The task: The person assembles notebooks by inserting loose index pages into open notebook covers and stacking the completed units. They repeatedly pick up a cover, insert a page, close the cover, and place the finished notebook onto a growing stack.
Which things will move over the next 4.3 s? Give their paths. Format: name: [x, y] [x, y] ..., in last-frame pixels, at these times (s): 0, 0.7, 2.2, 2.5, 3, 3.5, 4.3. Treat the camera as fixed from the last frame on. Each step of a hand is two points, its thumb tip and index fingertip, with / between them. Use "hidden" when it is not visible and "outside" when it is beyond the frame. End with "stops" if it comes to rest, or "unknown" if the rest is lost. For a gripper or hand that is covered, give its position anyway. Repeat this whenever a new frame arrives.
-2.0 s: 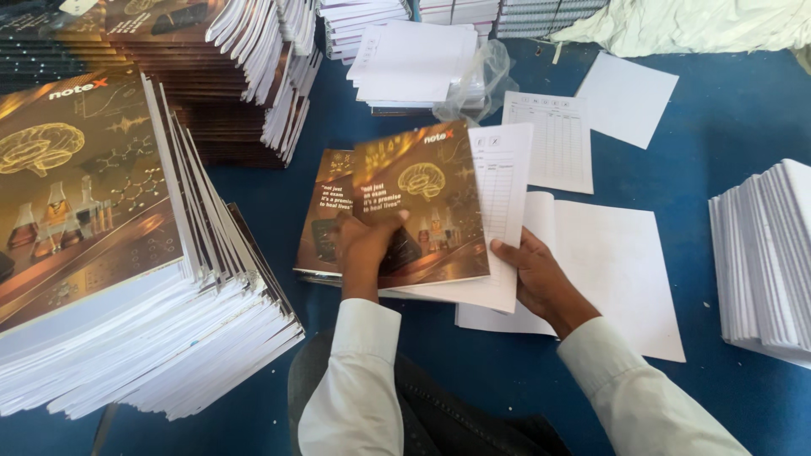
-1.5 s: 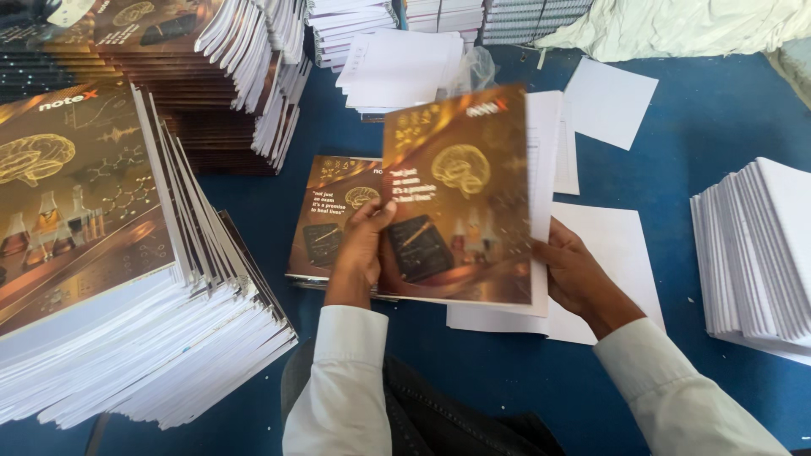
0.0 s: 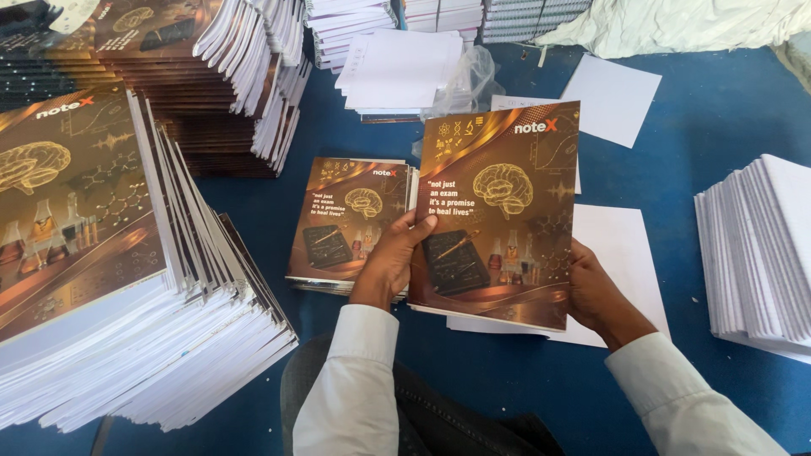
brown noteX notebook cover: [495, 217] [494, 221] [452, 172] [458, 177] [349, 65] [9, 122] [15, 223]
left hand: [433, 218]/[439, 208] [440, 220]/[448, 218] [396, 217]/[397, 197] [402, 213]/[404, 198] [338, 202]/[373, 195] [341, 207]/[372, 185] [352, 213]/[378, 199]
right hand: [545, 255]/[531, 239] [541, 259]/[533, 234] [519, 234]/[510, 216] [516, 236]/[508, 217] [439, 136]/[420, 116] [46, 144]/[69, 128] [18, 253]/[108, 223]

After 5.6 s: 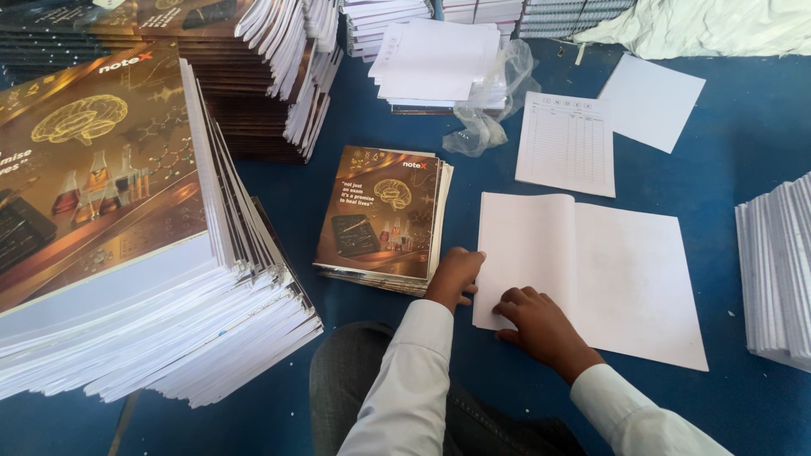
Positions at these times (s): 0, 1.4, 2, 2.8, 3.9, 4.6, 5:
folded white index sheet: [578, 274] [608, 278] [631, 287] [640, 286] [643, 285] [585, 256] [640, 283]
bundle of ruled white pages: hidden outside outside outside outside [663, 278] hidden
left hand: [483, 252]/[472, 257] [514, 268]/[505, 263] [513, 275]/[507, 272] [515, 264]/[515, 260] [519, 255]/[518, 251] [557, 248]/[556, 254] [551, 276]/[537, 269]
right hand: [500, 336]/[498, 313] [644, 291]/[651, 278] outside outside outside [693, 293]/[698, 279] [682, 300]/[679, 282]

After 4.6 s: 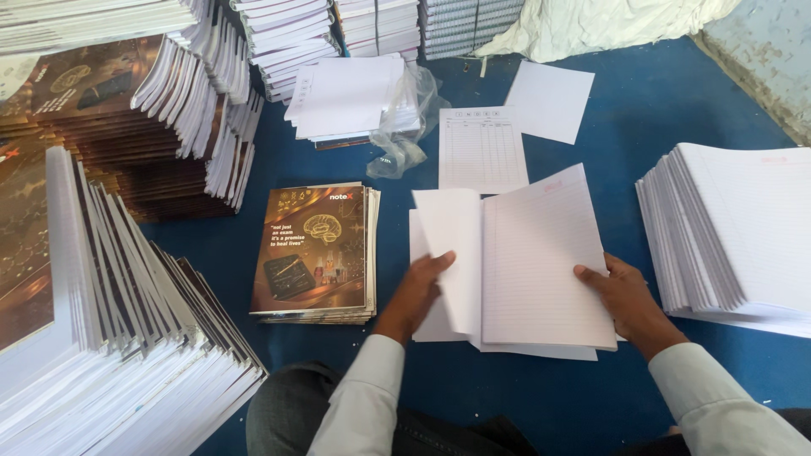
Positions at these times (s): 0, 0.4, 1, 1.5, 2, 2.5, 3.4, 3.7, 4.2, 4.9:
brown noteX notebook cover: [310, 247] [310, 247] [310, 247] [310, 247] [310, 247] [310, 247] [310, 247] [310, 247] [314, 248] [349, 254]
folded white index sheet: [454, 260] [530, 271] [519, 267] [517, 266] [517, 265] [511, 266] [504, 253] [501, 260] [516, 261] [521, 264]
left hand: [450, 254]/[459, 258] [463, 278]/[455, 273] [450, 256]/[467, 257] [448, 254]/[463, 257] [453, 253]/[468, 257] [467, 260]/[473, 258] [455, 250]/[463, 249] [452, 254]/[460, 254] [384, 286]/[334, 261] [391, 271]/[387, 272]
right hand: [577, 271]/[585, 256] [574, 278]/[574, 262] [562, 275]/[556, 259] [559, 277]/[553, 262] [559, 276]/[550, 263] [551, 276]/[542, 263] [559, 258]/[546, 254] [540, 285]/[537, 265] [553, 287]/[549, 262] [560, 288]/[557, 266]

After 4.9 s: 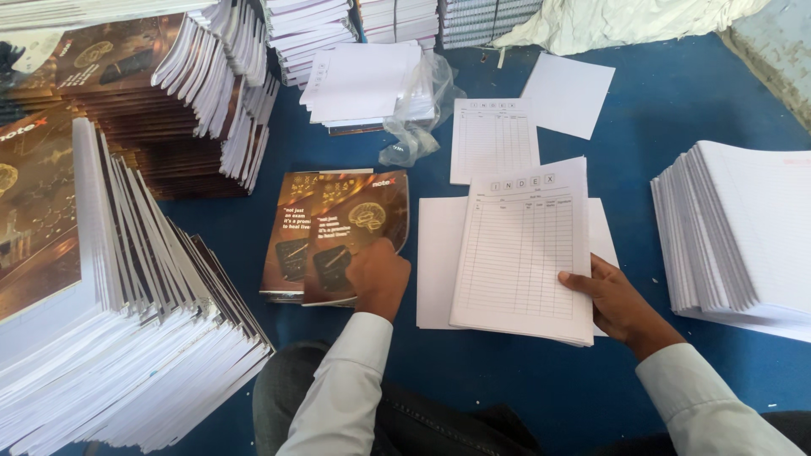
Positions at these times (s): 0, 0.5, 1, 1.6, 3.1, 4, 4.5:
brown noteX notebook cover: [356, 237] [376, 235] [451, 250] [472, 244] [493, 249] [488, 236] [471, 230]
folded white index sheet: [523, 253] [519, 248] [524, 254] [549, 232] hidden hidden hidden
left hand: [396, 255]/[393, 255] [422, 243]/[413, 253] [514, 281]/[492, 284] [418, 229]/[398, 221] [425, 221]/[436, 215] [431, 222]/[438, 216] [415, 218]/[419, 217]
right hand: [560, 277]/[559, 257] [553, 273]/[554, 254] [527, 280]/[525, 260] [541, 274]/[533, 252] [543, 278]/[530, 268] [555, 253]/[548, 241] [529, 285]/[520, 265]

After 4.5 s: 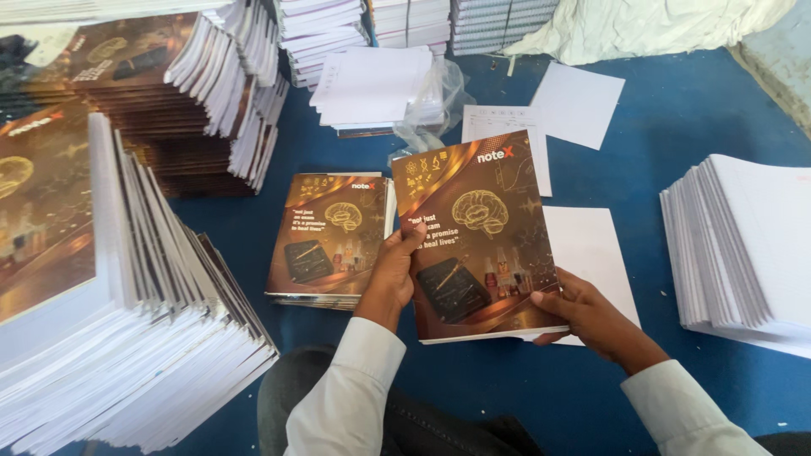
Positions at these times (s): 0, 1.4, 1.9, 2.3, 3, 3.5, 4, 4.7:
brown noteX notebook cover: [479, 237] outside outside outside outside stops
folded white index sheet: [585, 253] [585, 253] [585, 253] [585, 253] [585, 253] [495, 264] stops
left hand: [424, 224]/[428, 222] [369, 207]/[382, 210] [370, 218]/[377, 220] [358, 231]/[373, 229] [413, 267]/[405, 274] [419, 267]/[410, 273] [418, 266]/[409, 273] [415, 262]/[406, 271]
right hand: [538, 293]/[528, 273] outside outside/[2, 247] outside/[91, 230] [423, 291]/[428, 271] [436, 339]/[437, 315] [433, 333]/[436, 314] [442, 311]/[450, 310]

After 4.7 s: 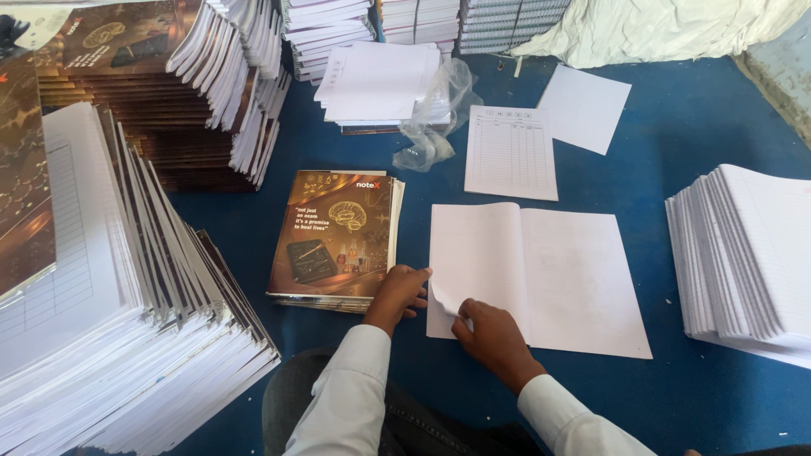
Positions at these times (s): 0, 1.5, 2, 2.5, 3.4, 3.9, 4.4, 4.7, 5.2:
folded white index sheet: [525, 275] [550, 278] [556, 276] [557, 275] [561, 274] [552, 271] [526, 253] [545, 261] [566, 267]
bundle of ruled white pages: [778, 241] [778, 241] outside outside [786, 268] [695, 254] [596, 263] [602, 269] hidden
left hand: [428, 269]/[418, 277] [460, 273]/[457, 284] [461, 271]/[458, 283] [458, 270]/[457, 282] [456, 259]/[457, 272] [446, 244]/[451, 251] [470, 238]/[489, 238] [517, 268]/[516, 275] [489, 265]/[490, 264]
right hand: [457, 320]/[464, 319] [583, 285]/[594, 267] [751, 278]/[792, 265] [751, 267]/[781, 275] outside [733, 262]/[732, 247] [618, 273]/[620, 257] [601, 280]/[603, 267] [596, 278]/[589, 259]

